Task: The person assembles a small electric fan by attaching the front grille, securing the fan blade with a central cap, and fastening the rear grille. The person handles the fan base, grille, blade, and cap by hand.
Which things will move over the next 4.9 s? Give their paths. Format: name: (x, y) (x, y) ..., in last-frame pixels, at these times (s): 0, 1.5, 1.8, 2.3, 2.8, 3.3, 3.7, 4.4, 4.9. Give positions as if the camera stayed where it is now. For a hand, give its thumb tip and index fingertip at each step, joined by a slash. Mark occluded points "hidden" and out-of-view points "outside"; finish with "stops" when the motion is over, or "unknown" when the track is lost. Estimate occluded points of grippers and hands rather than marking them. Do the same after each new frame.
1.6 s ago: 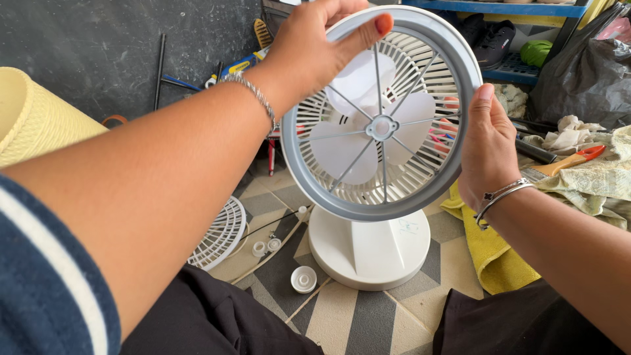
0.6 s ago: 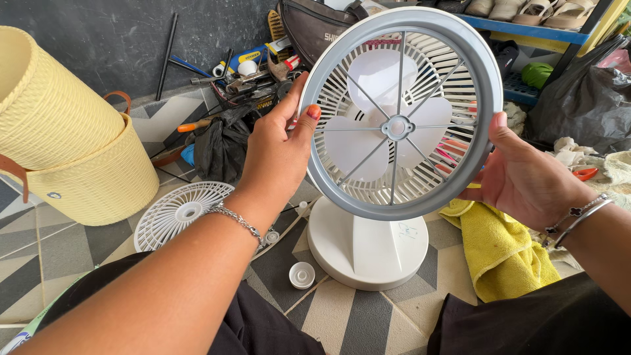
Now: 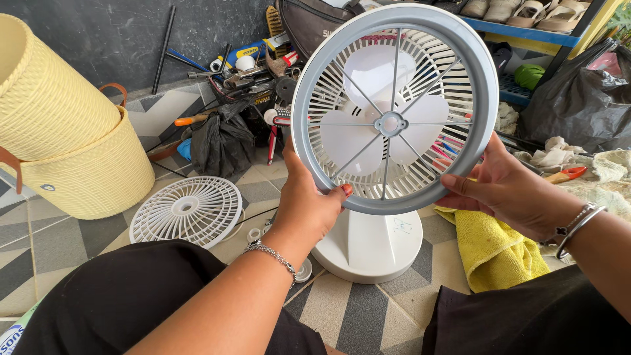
white electric fan with gray ring: (386, 143) (383, 126) (376, 110) (373, 106) (382, 103) (395, 99) (406, 102) stops
left hand: (346, 189)/(296, 132) (376, 196)/(372, 176) (371, 168)/(363, 155) (369, 154)/(365, 151) (382, 134)/(358, 121) (397, 123)/(368, 124) (389, 100)/(370, 113) (407, 123)/(372, 122) (400, 125)/(352, 132)
right hand: (444, 181)/(449, 125) (418, 183)/(390, 169) (415, 158)/(401, 157) (409, 148)/(388, 145) (408, 149)/(393, 149) (408, 151)/(391, 151) (427, 127)/(399, 135) (418, 128)/(396, 128) (414, 131)/(397, 132)

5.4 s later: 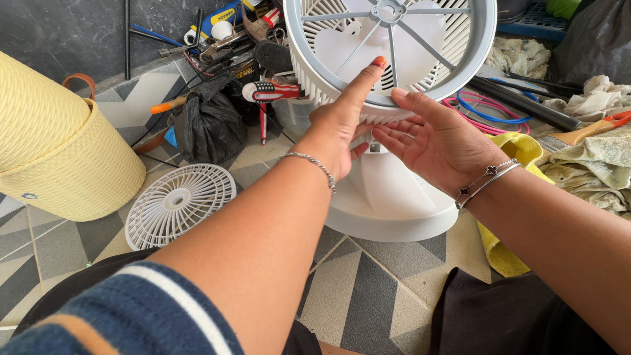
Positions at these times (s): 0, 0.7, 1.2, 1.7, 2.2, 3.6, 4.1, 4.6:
white electric fan with gray ring: (388, 59) (387, 63) (360, 63) (378, 64) (366, 65) (365, 72) (371, 129) (381, 133)
left hand: (375, 67)/(368, 89) (370, 77)/(325, 112) (345, 82)/(339, 90) (367, 50)/(330, 108) (339, 72)/(338, 105) (300, 64)/(353, 97) (299, 163)/(343, 179) (356, 198)/(359, 206)
right hand: (402, 96)/(387, 96) (399, 99)/(474, 43) (359, 96)/(368, 112) (351, 105)/(354, 109) (338, 106)/(340, 108) (363, 150)/(349, 123) (412, 177)/(412, 168) (390, 219)/(385, 197)

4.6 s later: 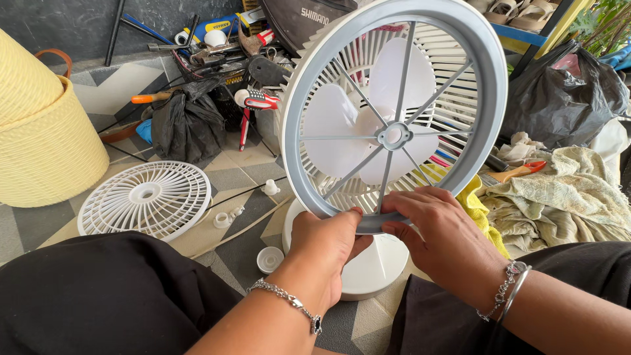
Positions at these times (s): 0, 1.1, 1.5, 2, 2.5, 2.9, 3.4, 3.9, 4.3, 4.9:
white electric fan with gray ring: (387, 153) (384, 153) (387, 155) (392, 156) (395, 156) (390, 147) (374, 157) (394, 160) (387, 164) (390, 153)
left hand: (357, 208)/(356, 216) (349, 215)/(352, 215) (350, 211)/(353, 214) (359, 216)/(357, 208) (363, 212)/(358, 204) (357, 202)/(340, 186) (328, 203)/(332, 206) (344, 188)/(275, 99) (316, 140)/(280, 84) (344, 97)/(307, 102)
right hand: (388, 228)/(385, 209) (373, 233)/(382, 213) (407, 230)/(411, 222) (395, 207)/(390, 200) (397, 200)/(393, 202) (398, 196)/(391, 200) (389, 210)/(386, 215) (444, 183)/(469, 171) (441, 167)/(443, 166) (452, 140)/(449, 131)

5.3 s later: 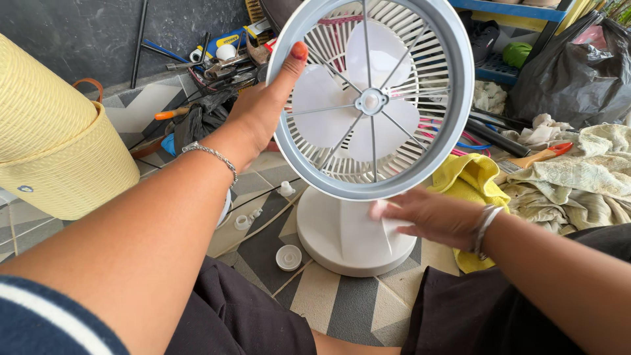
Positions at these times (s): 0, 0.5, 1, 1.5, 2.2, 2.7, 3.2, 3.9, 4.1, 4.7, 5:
white electric fan with gray ring: (368, 123) (364, 142) (373, 188) (368, 191) (367, 196) (340, 201) (324, 212) (343, 207) (341, 208) (338, 206) (338, 203)
left hand: (297, 50)/(306, 91) (276, 60)/(294, 125) (334, 111)/(285, 97) (389, 173)/(376, 151) (365, 202)/(358, 186) (345, 205)/(320, 198) (340, 211)/(344, 216) (360, 234)/(347, 209) (357, 232)/(354, 202) (315, 219)/(332, 194) (319, 211)/(331, 199)
right hand: (377, 206)/(369, 174) (385, 253)/(389, 184) (390, 212)/(409, 203) (401, 173)/(387, 176) (373, 215)/(374, 182) (373, 199)/(364, 152) (356, 228)/(347, 193) (375, 230)/(355, 197) (374, 230)/(360, 191) (363, 219)/(356, 189) (368, 217)/(356, 192)

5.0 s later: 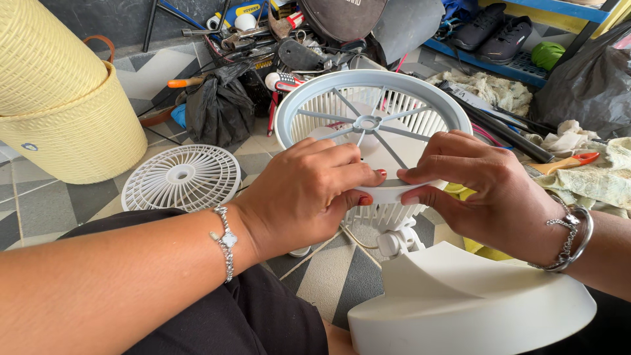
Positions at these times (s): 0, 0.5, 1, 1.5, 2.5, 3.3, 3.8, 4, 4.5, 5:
white electric fan with gray ring: (383, 192) (399, 189) (402, 195) (410, 194) (426, 197) (409, 187) (413, 194) (409, 188) (412, 172) (441, 77)
left hand: (362, 199)/(377, 187) (445, 179)/(416, 198) (412, 171)/(409, 193) (446, 164)/(427, 192) (444, 175)/(437, 192) (443, 188)/(429, 202) (443, 172)/(429, 192) (452, 180)/(441, 200) (444, 193)/(415, 190) (384, 155)/(407, 130)
right hand: (411, 209)/(401, 182) (418, 200)/(480, 125) (436, 183)/(430, 185) (421, 221)/(432, 211) (425, 257)/(431, 226) (430, 259)/(447, 253) (483, 157)/(426, 192) (475, 160)/(428, 185) (479, 139)/(441, 152) (468, 159)/(443, 143)

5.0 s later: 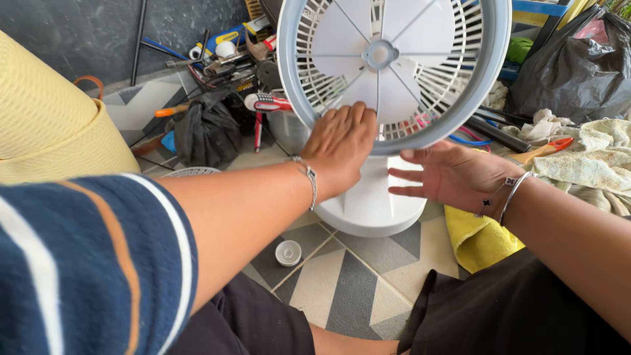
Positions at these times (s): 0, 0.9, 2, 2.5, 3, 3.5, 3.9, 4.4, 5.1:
white electric fan with gray ring: (381, 79) (382, 106) (367, 112) stops
small white plastic knob cap: hidden (279, 179) (279, 179) (262, 148) (290, 77) (365, 128) (386, 101) (381, 90) (385, 95)
left hand: (347, 155)/(365, 129) (364, 179)/(368, 153) (254, 123)/(255, 125) (263, 148)/(260, 144) (299, 84)/(298, 65) (366, 143)/(367, 121) (369, 113)/(361, 102) (385, 93)/(363, 76) (383, 95)/(378, 89)
right hand: (417, 151)/(397, 138) (375, 213)/(359, 171) (387, 289)/(359, 203) (385, 284)/(359, 203) (373, 120)/(350, 136) (401, 121)/(385, 134) (420, 99)/(415, 96) (401, 84)/(407, 89) (403, 101)/(409, 100)

